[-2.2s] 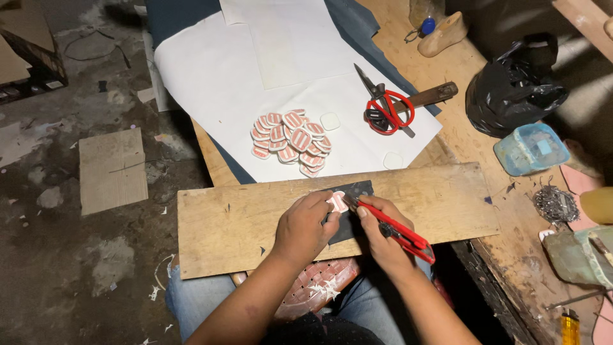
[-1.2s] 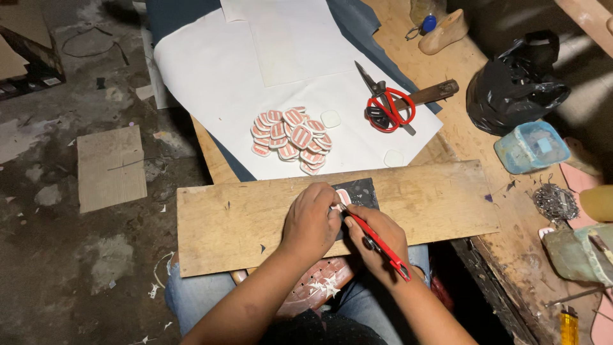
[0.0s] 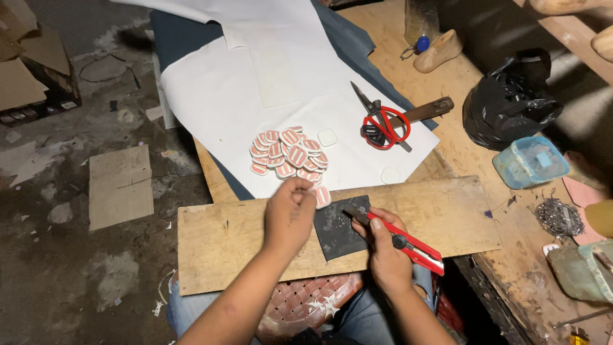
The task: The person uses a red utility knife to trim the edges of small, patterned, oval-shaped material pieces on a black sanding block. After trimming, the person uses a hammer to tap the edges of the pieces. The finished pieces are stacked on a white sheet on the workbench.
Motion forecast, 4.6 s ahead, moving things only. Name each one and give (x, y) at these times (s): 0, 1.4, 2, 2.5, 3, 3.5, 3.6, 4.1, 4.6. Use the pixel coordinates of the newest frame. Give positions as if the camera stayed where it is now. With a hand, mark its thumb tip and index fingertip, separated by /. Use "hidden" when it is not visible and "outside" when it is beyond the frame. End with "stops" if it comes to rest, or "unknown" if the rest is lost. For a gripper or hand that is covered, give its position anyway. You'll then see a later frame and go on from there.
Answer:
red utility knife: (400, 239) (402, 241) (402, 241) (388, 247) (377, 248) (387, 239) (383, 246) (357, 260) (370, 264)
pink and white patterned oval piece: (320, 196) (290, 138) stops
pink and white patterned oval piece: (390, 175) (336, 188) (335, 225) (335, 222) (332, 221) (329, 221) (328, 220) (328, 215) (332, 220)
left hand: (312, 196)/(311, 189) (337, 192)/(336, 186) (335, 241)/(332, 221) (331, 237)/(329, 224) (331, 235)/(327, 226) (328, 234)/(323, 228) (325, 236)/(322, 227) (324, 234)/(321, 226) (320, 234)/(322, 223)
right hand: (378, 221)/(372, 210) (377, 225)/(370, 215) (377, 225)/(370, 214) (357, 232)/(358, 219) (345, 228)/(348, 216) (350, 227)/(353, 217) (348, 229)/(351, 215) (329, 235)/(334, 222) (339, 243)/(342, 230)

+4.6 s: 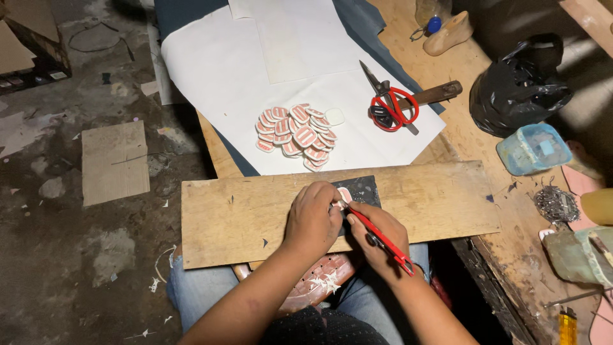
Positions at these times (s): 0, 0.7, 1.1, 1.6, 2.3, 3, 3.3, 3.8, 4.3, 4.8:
red utility knife: (380, 239) (383, 245) (415, 238) (449, 156) (381, 144) (389, 152) stops
red-handled scissors: (388, 98) (388, 98) (388, 98) (388, 98) (388, 98) (388, 98) (388, 98) (388, 98) (388, 98) (376, 96)
black buckle frame: (381, 115) (381, 115) (381, 115) (381, 115) (381, 115) (375, 106) (393, 116) (381, 177) (341, 184) (338, 179)
pink and white patterned oval piece: (344, 196) (342, 199) (339, 200) (331, 200) (332, 200) (333, 198) (331, 189) (341, 100) (324, 64) (324, 64)
left hand: (332, 209)/(334, 198) (333, 193)/(329, 185) (335, 200)/(339, 186) (337, 209)/(346, 195) (332, 199)/(341, 187) (332, 195)/(341, 182) (335, 188)/(337, 178) (377, 181)/(376, 163) (345, 185)/(339, 184) (340, 178)/(334, 179)
right hand: (350, 218)/(353, 205) (356, 223)/(358, 210) (385, 219)/(385, 209) (428, 176)/(444, 170) (411, 132)/(409, 131) (374, 109)/(375, 91) (385, 113)/(387, 104) (391, 185)/(393, 174) (387, 97)/(388, 88) (377, 101)/(391, 91)

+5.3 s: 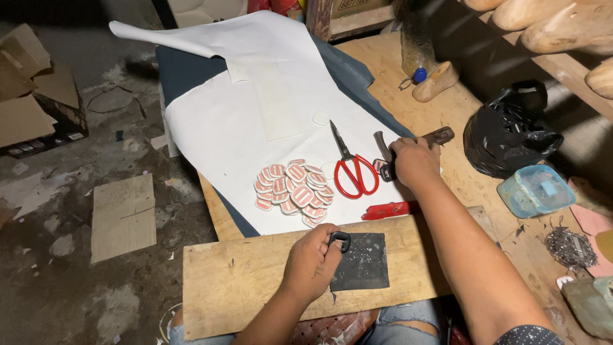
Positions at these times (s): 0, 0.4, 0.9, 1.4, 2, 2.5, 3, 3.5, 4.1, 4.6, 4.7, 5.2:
hammer with wooden handle: (412, 147) (416, 146) (399, 317) (405, 336) (393, 308) (396, 294) (407, 292) (373, 252) (392, 243) (337, 264) (336, 265) (357, 280)
black square sanding block: (360, 261) (360, 261) (360, 261) (360, 261) (360, 261) (360, 261) (360, 261) (352, 265) (370, 240) (378, 251) stops
black buckle frame: (339, 241) (337, 244) (335, 274) (335, 296) (343, 280) (341, 282) (309, 285) stops
left hand: (339, 245)/(339, 234) (339, 248)/(337, 239) (329, 280)/(330, 270) (337, 309)/(333, 293) (341, 308)/(341, 302) (340, 312)/(336, 294) (305, 310)/(303, 295) (312, 314)/(310, 292) (313, 315)/(309, 291) (313, 310)/(305, 288) (313, 309)/(306, 288) (307, 312)/(305, 288)
right hand: (398, 152)/(389, 144) (419, 166)/(423, 151) (390, 337)/(393, 315) outside/(388, 341) (399, 344)/(410, 305) (395, 328)/(403, 302) (405, 320)/(407, 298) (371, 283)/(371, 256) (380, 286)/(395, 246) (332, 307)/(340, 294) (334, 308)/(340, 297) (348, 319)/(343, 288)

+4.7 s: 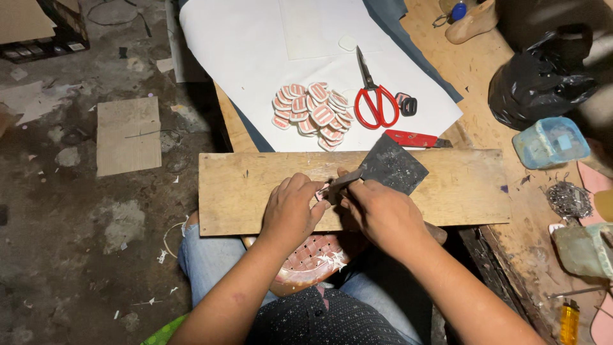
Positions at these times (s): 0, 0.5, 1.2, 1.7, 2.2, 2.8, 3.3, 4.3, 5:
hammer with wooden handle: (347, 180) (366, 195) (346, 188) (345, 195) (372, 191) (352, 197) (342, 192) (391, 210) (370, 254)
black buckle frame: (322, 192) (325, 193) (324, 191) (324, 189) (326, 195) (322, 191) (319, 192) (323, 190) (333, 203)
left hand: (325, 206)/(321, 187) (320, 206)/(321, 186) (320, 205)/(323, 186) (317, 201)/(322, 185) (326, 205)/(323, 190) (324, 205)/(316, 195) (321, 207)/(316, 201) (316, 192)/(318, 182) (322, 207)/(324, 200)
right hand: (347, 203)/(353, 195) (359, 212)/(358, 184) (352, 210)/(347, 190) (348, 212)/(342, 188) (367, 209)/(368, 180) (344, 211)/(345, 184) (343, 209)/(338, 180) (376, 234)/(384, 208) (357, 249)/(354, 218)

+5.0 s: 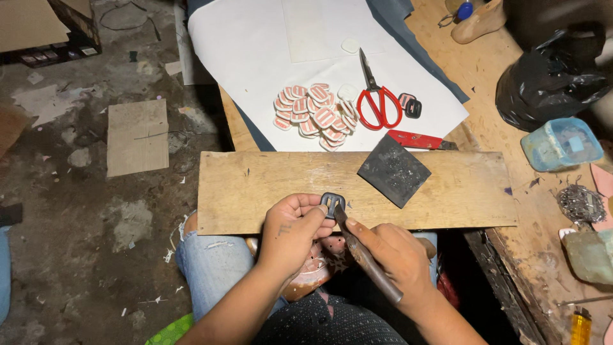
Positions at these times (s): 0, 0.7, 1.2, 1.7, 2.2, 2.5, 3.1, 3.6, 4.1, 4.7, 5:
hammer with wooden handle: (367, 257) (375, 250) (362, 263) (374, 246) (372, 211) (351, 202) (338, 199) (348, 202) (344, 203) (345, 196) (332, 197)
black buckle frame: (332, 205) (333, 210) (336, 210) (343, 213) (328, 203) (324, 198) (317, 191) (320, 194) (319, 191) (316, 193) (314, 195)
left hand: (321, 208)/(324, 201) (322, 213)/(324, 211) (325, 212)/(328, 209) (332, 216)/(336, 214) (318, 219)/(321, 207) (315, 215)/(320, 204) (312, 212)/(314, 204) (314, 217)/(315, 203) (312, 214)/(315, 203) (314, 221)/(317, 203) (317, 221)/(316, 211)
right hand: (355, 251)/(351, 220) (366, 249)/(358, 214) (352, 255)/(344, 223) (356, 250)/(354, 228) (358, 225)/(360, 202) (347, 219)/(342, 190) (341, 207)/(328, 185) (343, 214)/(337, 187) (332, 212)/(329, 187) (333, 207)/(328, 183) (328, 208)/(318, 189)

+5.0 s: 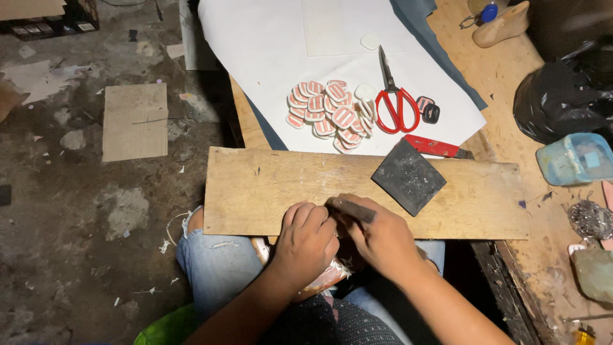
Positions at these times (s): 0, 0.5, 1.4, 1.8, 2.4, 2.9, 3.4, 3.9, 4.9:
hammer with wooden handle: (352, 210) (412, 223) (419, 231) (417, 282) (417, 286) (404, 287) (395, 293) (403, 275) (366, 218)
black buckle frame: (332, 206) (343, 214) (379, 235) (352, 221) (362, 250) (353, 226) (357, 231) (362, 235) (338, 209)
left hand: (334, 234)/(334, 223) (341, 225)/(347, 203) (369, 251)/(377, 237) (348, 229)/(356, 215) (355, 249)/(366, 240) (346, 231)/(348, 216) (348, 233)/(358, 225) (354, 235)/(362, 229) (333, 233)/(337, 220)
right hand: (347, 222)/(338, 201) (400, 241)/(396, 229) (397, 238)/(397, 225) (395, 272)/(397, 238) (395, 294)/(383, 262) (388, 276)/(381, 243) (378, 279)/(369, 245) (380, 273)/(384, 256) (359, 232)/(357, 196)

